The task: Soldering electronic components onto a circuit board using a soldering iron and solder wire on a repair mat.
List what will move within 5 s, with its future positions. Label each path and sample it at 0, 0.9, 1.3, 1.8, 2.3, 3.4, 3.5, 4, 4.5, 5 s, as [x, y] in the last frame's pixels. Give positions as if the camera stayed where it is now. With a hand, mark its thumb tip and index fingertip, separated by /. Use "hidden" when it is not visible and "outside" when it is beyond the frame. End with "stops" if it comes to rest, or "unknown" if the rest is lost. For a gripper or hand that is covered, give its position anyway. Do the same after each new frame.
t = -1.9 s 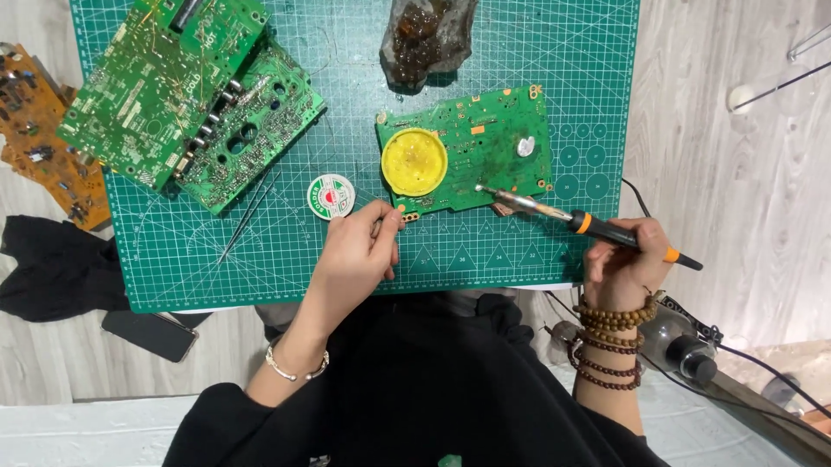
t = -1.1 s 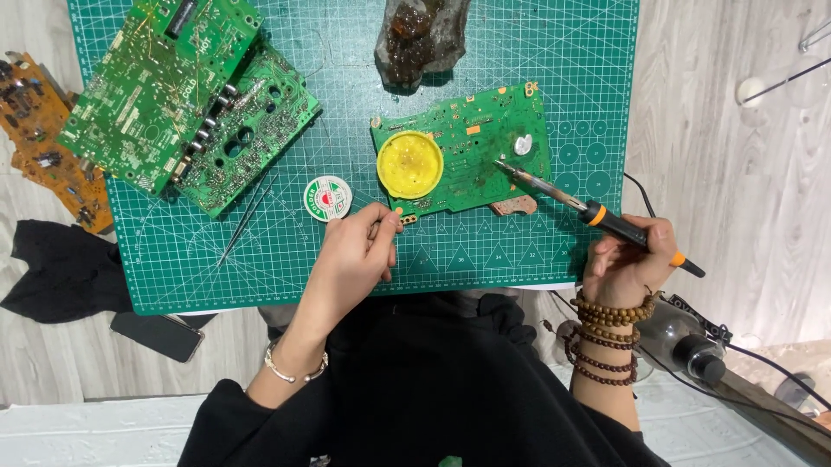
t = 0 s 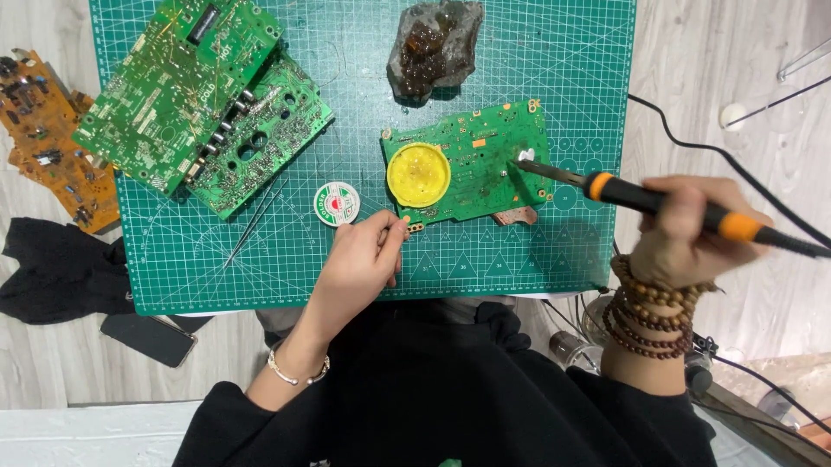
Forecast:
black and orange soldering iron: [599, 187] [606, 197] [589, 212] [604, 211] [608, 212] [603, 198] [598, 200] [602, 199] [580, 227] [587, 219]
right hand: [685, 189]/[667, 202] [703, 205]/[668, 207] [680, 225]/[646, 221] [696, 226]/[661, 224] [703, 226]/[665, 223] [697, 210]/[666, 210] [690, 212]/[661, 210] [690, 213]/[659, 210] [650, 244]/[615, 229] [650, 241]/[619, 226]

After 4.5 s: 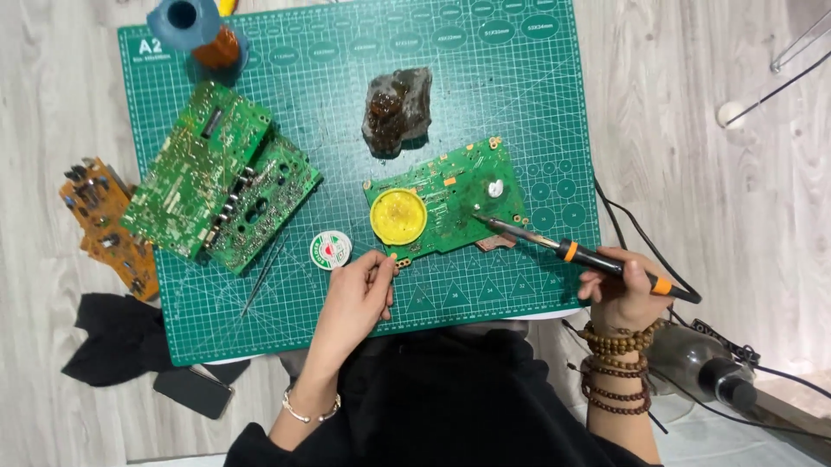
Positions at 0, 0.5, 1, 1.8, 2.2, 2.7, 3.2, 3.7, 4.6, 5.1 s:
black and orange soldering iron: [570, 252] [577, 243] [572, 246] [571, 246] [574, 244] [582, 233] [565, 223] [579, 214] [575, 223] [575, 221]
left hand: [389, 262]/[399, 280] [393, 260]/[404, 278] [395, 260]/[405, 279] [394, 260]/[405, 279] [392, 258]/[403, 277] [396, 251]/[403, 263] [405, 254]/[406, 262] [396, 261]/[400, 287] [398, 278]/[402, 299] [395, 274]/[401, 295]
right hand: [638, 260]/[606, 250] [641, 258]/[611, 246] [636, 258]/[606, 248] [635, 259]/[605, 247] [641, 258]/[610, 245] [644, 245]/[612, 235] [625, 229]/[595, 222] [642, 222]/[607, 217] stops

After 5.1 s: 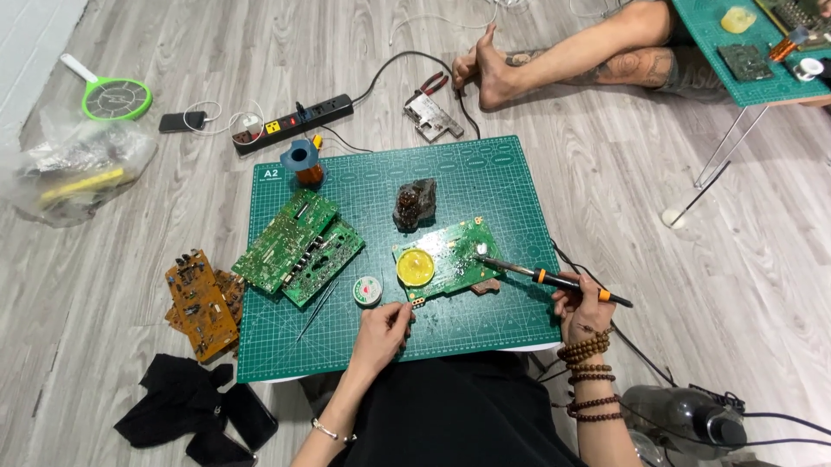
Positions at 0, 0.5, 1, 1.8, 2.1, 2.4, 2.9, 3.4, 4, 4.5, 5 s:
small solder spool with white and green label: [367, 291] [370, 283] hidden hidden hidden hidden hidden hidden [321, 320] stops
left hand: [408, 306]/[412, 327] [382, 298]/[371, 268] [382, 291]/[374, 288] [362, 318]/[364, 294] [370, 313]/[360, 302] [365, 306]/[368, 297] [358, 322]/[357, 318] [353, 331]/[346, 312] [334, 313]/[330, 295] [341, 304]/[343, 294] [340, 295]/[341, 292]

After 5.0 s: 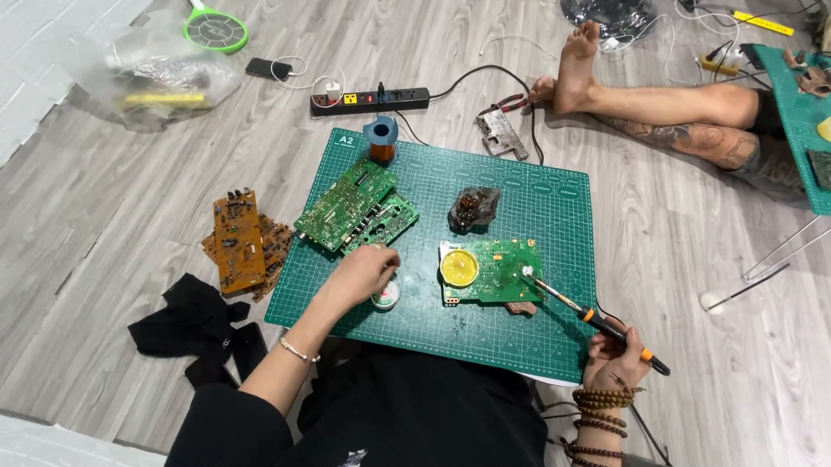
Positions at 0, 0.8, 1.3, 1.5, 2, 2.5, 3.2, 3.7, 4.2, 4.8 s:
black and orange soldering iron: [587, 315] [595, 316] [594, 315] [596, 317] [596, 321] [593, 318] [595, 320] [574, 321] stops
left hand: [390, 269]/[392, 266] [389, 245]/[395, 246] [458, 300]/[462, 289] [401, 311]/[400, 312] [317, 285]/[305, 285] [440, 282]/[447, 255] [372, 303]/[383, 295] [389, 325]/[390, 289] [369, 327]/[369, 320] [367, 269]/[370, 249]
right hand: [637, 328]/[614, 319] [646, 331]/[622, 322] [644, 330]/[621, 322] [647, 331]/[624, 322] [647, 337]/[622, 325] [644, 334]/[620, 323] [645, 338]/[621, 327] [622, 336]/[600, 325] [612, 333]/[588, 325] [617, 341]/[593, 329]

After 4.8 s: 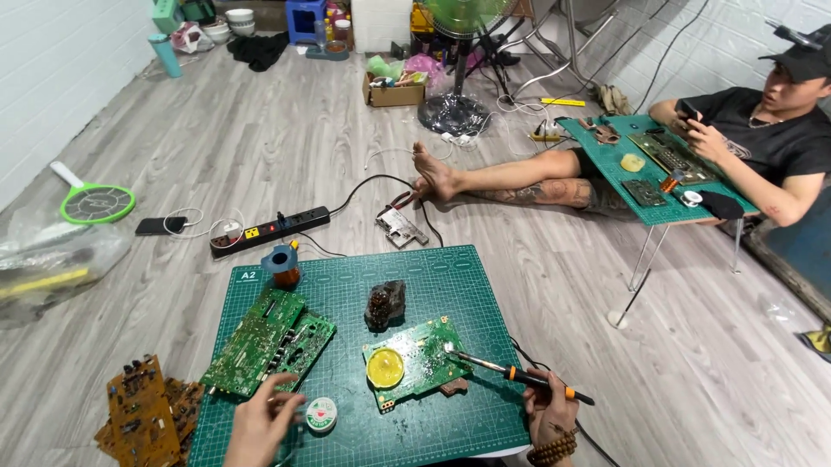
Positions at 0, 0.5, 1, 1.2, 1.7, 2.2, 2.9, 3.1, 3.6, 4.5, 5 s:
black and orange soldering iron: [512, 372] [522, 367] [529, 368] [529, 366] [527, 361] [517, 368] [420, 392] [412, 394] [410, 393] [516, 368] [512, 369]
thin strand of solder wire: hidden hidden outside outside outside outside [338, 375] [338, 373] [338, 370] [402, 336] [434, 319]
left hand: [299, 401]/[298, 378] outside/[321, 459] [233, 464]/[217, 457] [272, 418]/[264, 441] [325, 428]/[295, 444] [287, 404]/[279, 413] [323, 370]/[324, 374] [323, 367]/[325, 372] [321, 367]/[323, 372] [382, 337]/[378, 334] [419, 322]/[423, 325]
right hand: [554, 372]/[532, 369] [565, 367]/[545, 365] [574, 369]/[552, 366] [574, 369]/[551, 363] [570, 362]/[549, 359] [559, 366]/[534, 359] [459, 386]/[443, 383] [449, 389]/[435, 387] [445, 387]/[432, 386] [558, 371]/[541, 367] [559, 370]/[539, 368]

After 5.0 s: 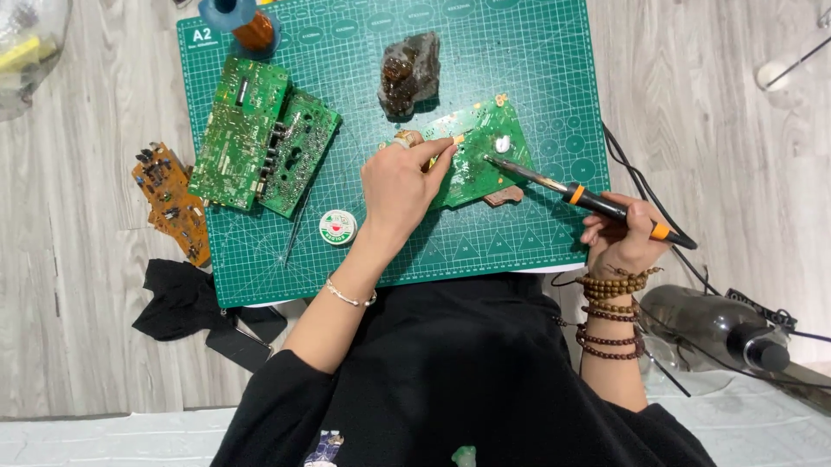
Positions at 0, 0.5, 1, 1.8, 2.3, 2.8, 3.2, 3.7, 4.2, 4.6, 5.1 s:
black and orange soldering iron: [575, 195] [570, 192] [567, 192] [564, 191] [564, 191] [563, 191] [561, 191] [559, 193] stops
right hand: [644, 203]/[613, 194] [638, 202]/[609, 192] [635, 200]/[604, 192] [631, 200]/[602, 192] [629, 198]/[600, 192] [627, 199]/[599, 190] [625, 199]/[596, 190] [622, 199]/[595, 190] stops

